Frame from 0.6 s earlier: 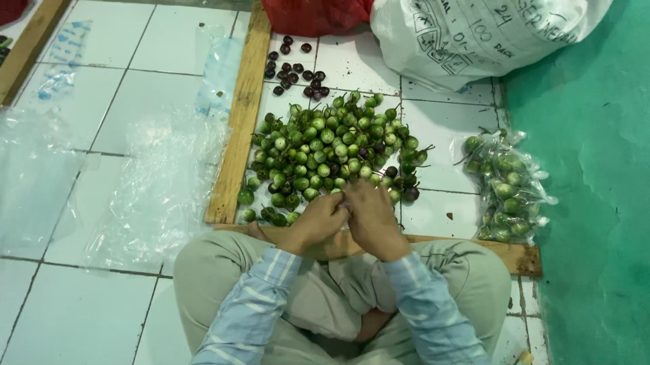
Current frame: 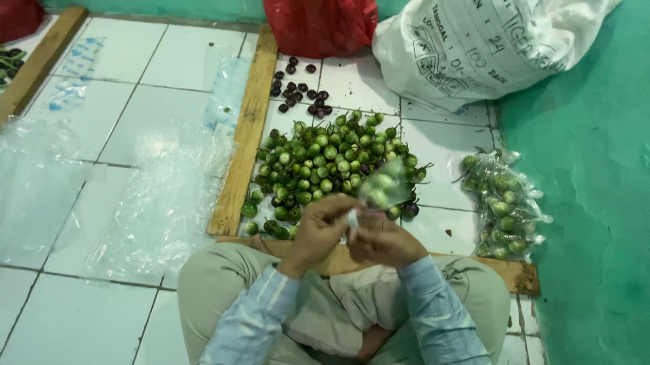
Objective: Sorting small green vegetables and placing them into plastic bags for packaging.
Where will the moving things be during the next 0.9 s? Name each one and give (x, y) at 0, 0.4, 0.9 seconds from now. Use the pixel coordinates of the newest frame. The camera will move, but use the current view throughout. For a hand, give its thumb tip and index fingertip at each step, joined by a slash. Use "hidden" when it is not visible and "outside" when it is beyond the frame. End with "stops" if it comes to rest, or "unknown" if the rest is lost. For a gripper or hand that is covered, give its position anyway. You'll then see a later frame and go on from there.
small clear plastic bag of green vegetables: (382, 190) (350, 254) (339, 224)
left hand: (354, 219)/(366, 205) (350, 234)/(357, 236) (338, 219)/(339, 214)
right hand: (348, 229)/(353, 238) (344, 240)/(347, 243) (341, 227)/(336, 212)

